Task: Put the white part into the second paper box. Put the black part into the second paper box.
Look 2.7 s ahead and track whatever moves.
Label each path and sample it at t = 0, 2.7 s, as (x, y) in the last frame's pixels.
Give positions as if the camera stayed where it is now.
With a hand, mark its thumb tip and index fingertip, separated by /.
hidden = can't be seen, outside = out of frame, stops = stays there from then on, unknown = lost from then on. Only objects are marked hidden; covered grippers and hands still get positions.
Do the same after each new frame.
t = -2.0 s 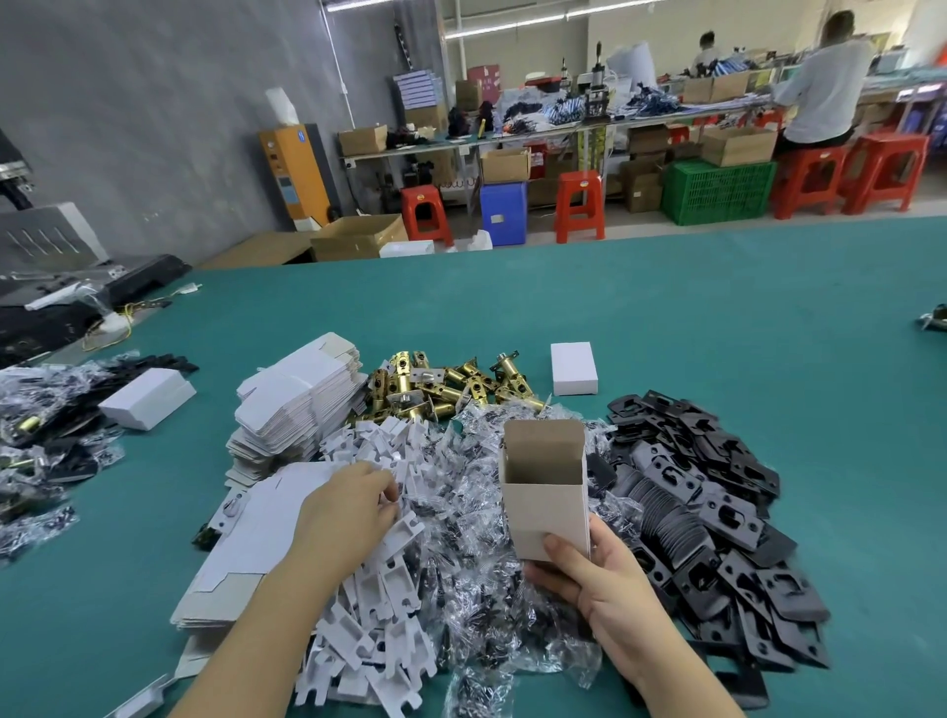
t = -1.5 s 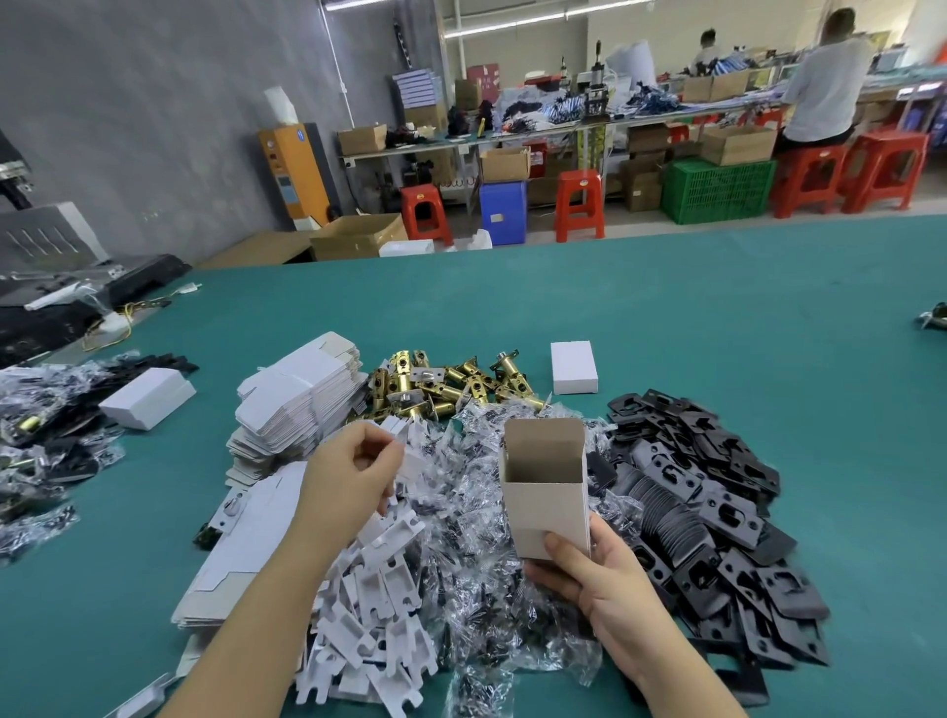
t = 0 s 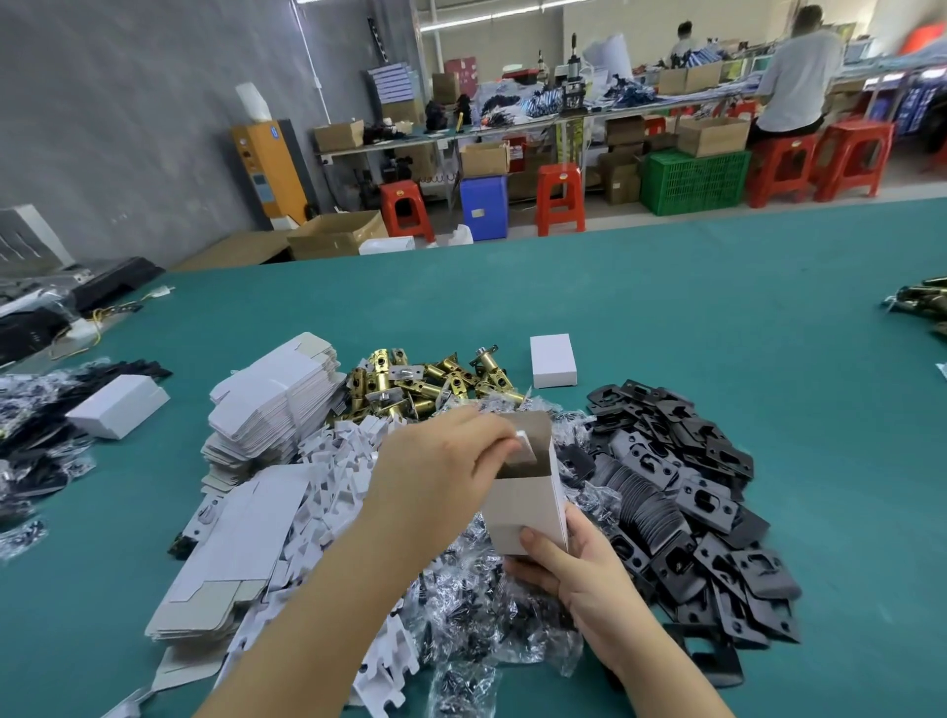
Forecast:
left hand: (511, 437)/(511, 440) (475, 421)/(490, 444)

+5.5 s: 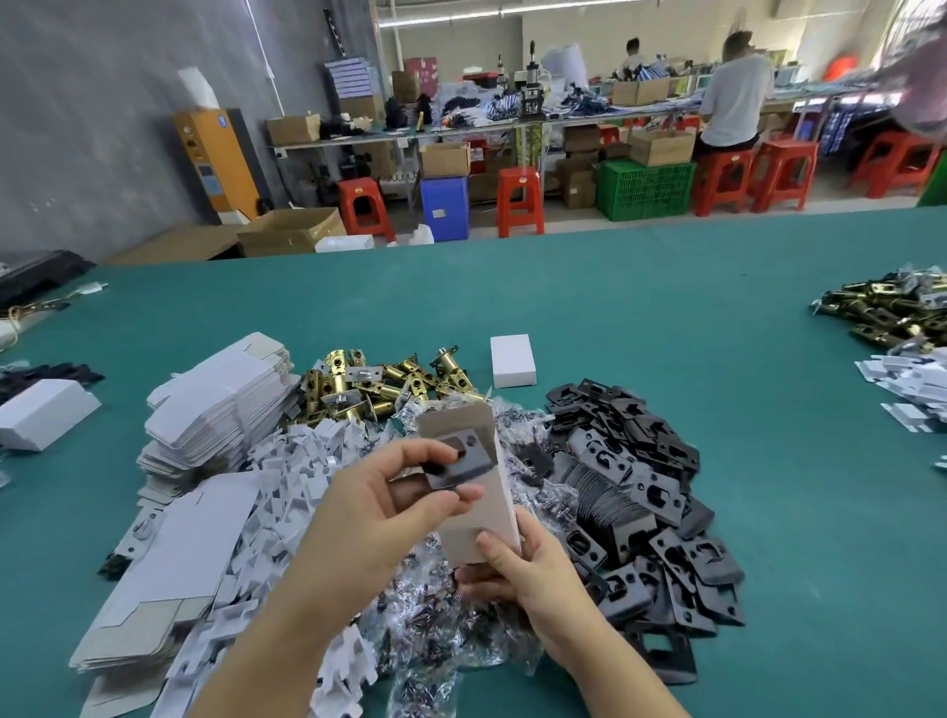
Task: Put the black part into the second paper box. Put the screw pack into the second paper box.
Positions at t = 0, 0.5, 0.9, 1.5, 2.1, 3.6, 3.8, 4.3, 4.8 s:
white paper box: hidden (470, 495) (470, 495) (471, 498) (493, 479) (482, 486) (483, 486) (486, 487) (487, 480)
black metal plate: hidden (432, 437) (460, 449) hidden hidden hidden hidden hidden hidden

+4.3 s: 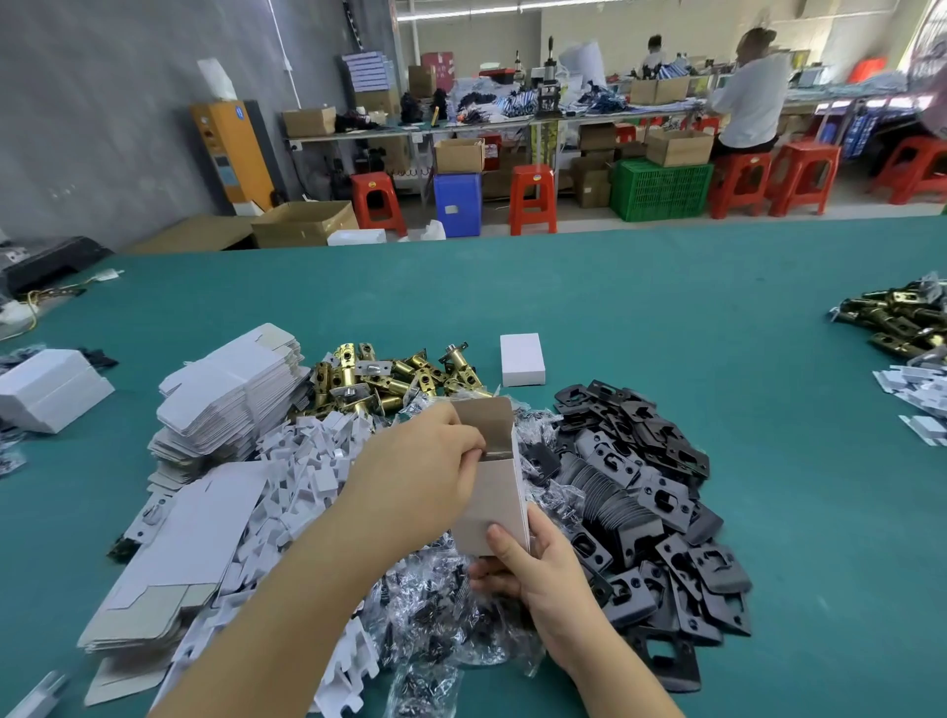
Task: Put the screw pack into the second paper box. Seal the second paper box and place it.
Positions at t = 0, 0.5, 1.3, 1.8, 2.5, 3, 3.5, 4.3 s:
white paper box: (493, 486) (494, 478) (498, 500) (498, 501) (493, 507) (489, 515) stops
clear screw pack: (494, 454) (497, 437) (494, 478) (495, 475) hidden hidden hidden hidden
left hand: (480, 432)/(490, 436) (467, 469)/(430, 392) (473, 506)/(475, 460) (458, 465)/(477, 458) (471, 464)/(492, 434) (483, 482)/(480, 485) (500, 492)/(505, 446) (494, 483)/(510, 447)
right hand: (479, 532)/(485, 513) (487, 522)/(486, 500) (516, 519)/(517, 472) (515, 518)/(515, 466) (523, 508)/(517, 462) (522, 515)/(517, 469) (524, 522)/(508, 470) (520, 516)/(525, 463)

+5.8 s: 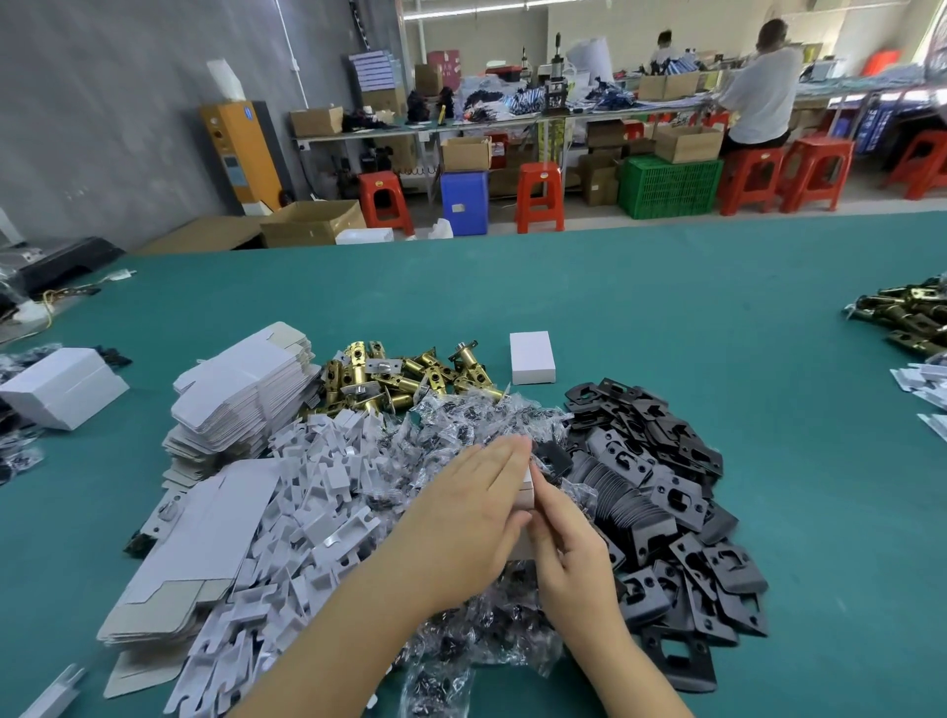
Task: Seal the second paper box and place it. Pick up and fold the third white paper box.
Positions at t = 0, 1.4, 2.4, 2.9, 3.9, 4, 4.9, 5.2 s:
white paper box: (524, 503) (543, 315) (534, 340) (535, 338) (530, 345) stops
flat-packed white paper box: (206, 539) (206, 539) (206, 539) (206, 539) (206, 539) (206, 539) (260, 480) (266, 478)
left hand: (529, 501)/(531, 429) (530, 323)/(531, 309) (543, 377)/(534, 346) (543, 373)/(538, 335) (254, 498)/(258, 483) (251, 506)/(235, 493) (257, 497)/(231, 505) (276, 496)/(239, 507)
right hand: (529, 516)/(531, 463) (475, 537)/(493, 480) (473, 565)/(486, 516) (470, 576)/(481, 523) (496, 521)/(503, 491) (500, 523)/(507, 495) (506, 518)/(512, 495) (507, 517)/(512, 493)

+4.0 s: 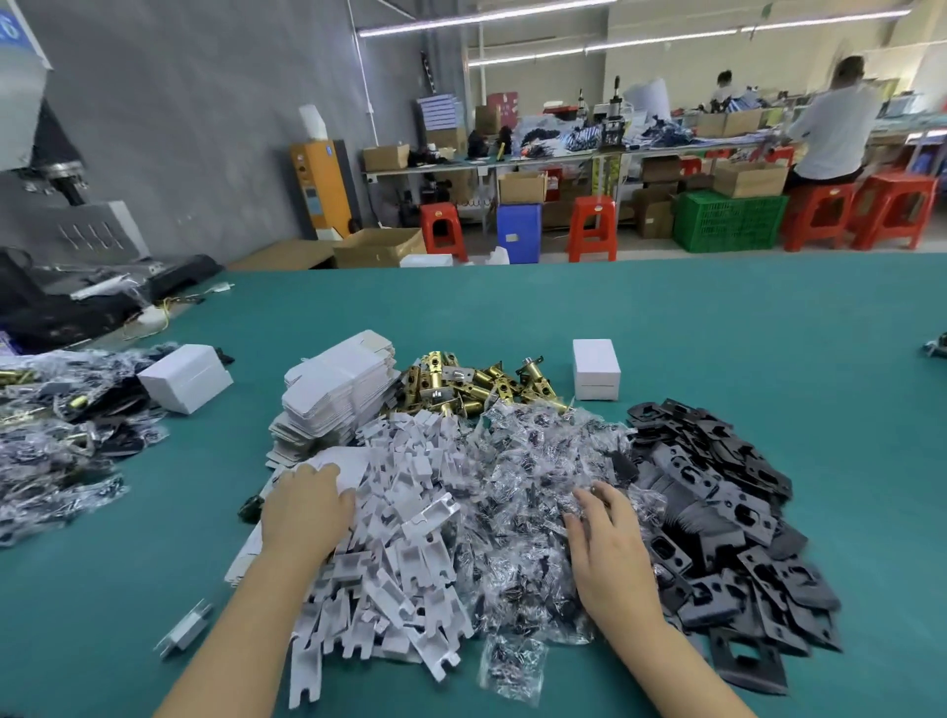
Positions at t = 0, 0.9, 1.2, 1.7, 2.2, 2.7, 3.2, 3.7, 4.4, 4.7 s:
flat-packed white paper box: (259, 536) (337, 472) (342, 470) (270, 512) (268, 511) (568, 486) (601, 520) (618, 534) (607, 539) (598, 538)
left hand: (348, 484)/(332, 473) (350, 478)/(328, 482) (367, 478)/(336, 485) (328, 475)/(336, 478) (338, 427)/(346, 441) (530, 450)/(550, 445) (615, 488)/(601, 420) (610, 444)/(586, 447) (600, 456)/(547, 405) (599, 467)/(586, 433)
right hand: (570, 519)/(575, 495) (576, 514)/(580, 496) (576, 514)/(580, 494) (577, 513)/(580, 493) (579, 507)/(575, 496) (617, 425)/(564, 442) (637, 445)/(572, 464) (650, 464)/(583, 482) (637, 474)/(570, 484) (613, 469)/(568, 476)

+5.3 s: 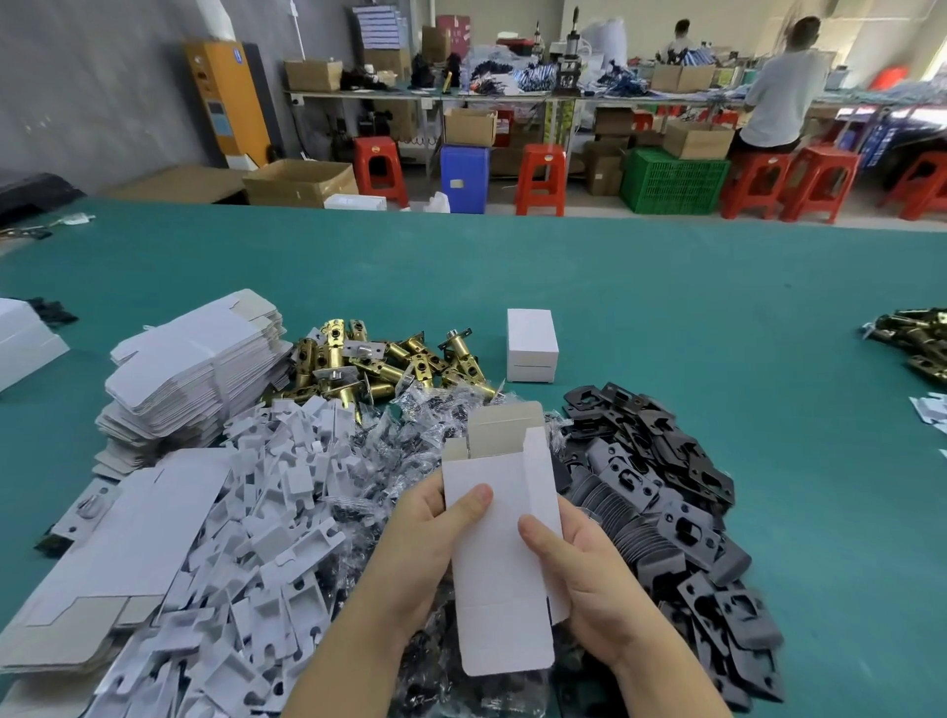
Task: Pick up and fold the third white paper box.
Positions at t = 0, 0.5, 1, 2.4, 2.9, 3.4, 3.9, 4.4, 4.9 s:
flat-packed white paper box: (502, 539) (502, 538) (500, 560) (504, 573) (503, 579) (510, 586) (499, 599) (518, 606) (508, 579)
left hand: (492, 487)/(499, 467) (475, 464)/(478, 450) (480, 482)/(497, 462) (478, 488)/(481, 481) (480, 484)/(480, 474) (474, 489)/(490, 480) (476, 475)/(481, 497) (498, 512)/(512, 497) (473, 472)/(479, 454)
right hand: (511, 513)/(494, 486) (519, 508)/(498, 482) (531, 506)/(521, 468) (531, 504)/(519, 478) (530, 510)/(520, 478) (528, 506)/(522, 480) (512, 521)/(501, 492) (525, 511)/(517, 501) (502, 536)/(483, 491)

